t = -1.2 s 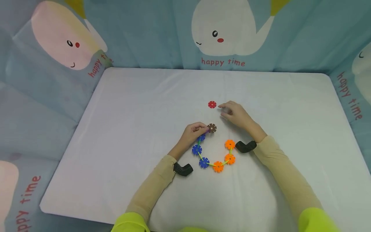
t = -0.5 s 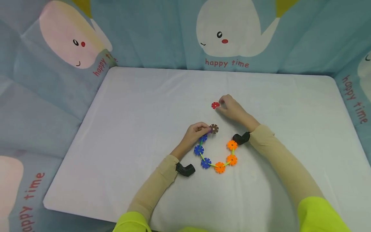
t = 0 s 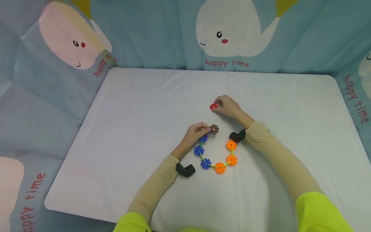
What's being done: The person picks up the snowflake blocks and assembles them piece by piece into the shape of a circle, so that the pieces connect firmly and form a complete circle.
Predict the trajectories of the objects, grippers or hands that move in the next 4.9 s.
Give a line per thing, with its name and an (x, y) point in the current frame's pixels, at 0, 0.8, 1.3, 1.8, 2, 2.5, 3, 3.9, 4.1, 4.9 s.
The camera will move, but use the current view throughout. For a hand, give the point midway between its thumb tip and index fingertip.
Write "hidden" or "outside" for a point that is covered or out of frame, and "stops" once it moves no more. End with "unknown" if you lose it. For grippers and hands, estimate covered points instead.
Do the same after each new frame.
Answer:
red snowflake block: (214, 106) (223, 130) (222, 129) (221, 131) (220, 131) (221, 129) (224, 133) (224, 139) (223, 140) (226, 136)
ring of blue, orange and brown snowflake blocks: (206, 164) (207, 164) (207, 163) (215, 166) (216, 166) (215, 165) (217, 167) stops
left hand: (207, 131) (207, 130) (207, 130) (207, 133) (208, 134) (207, 132) (209, 134) (211, 138) (210, 139) (211, 135)
right hand: (211, 107) (221, 131) (219, 131) (218, 133) (217, 134) (229, 130) (228, 137) (229, 139) (227, 140) (231, 136)

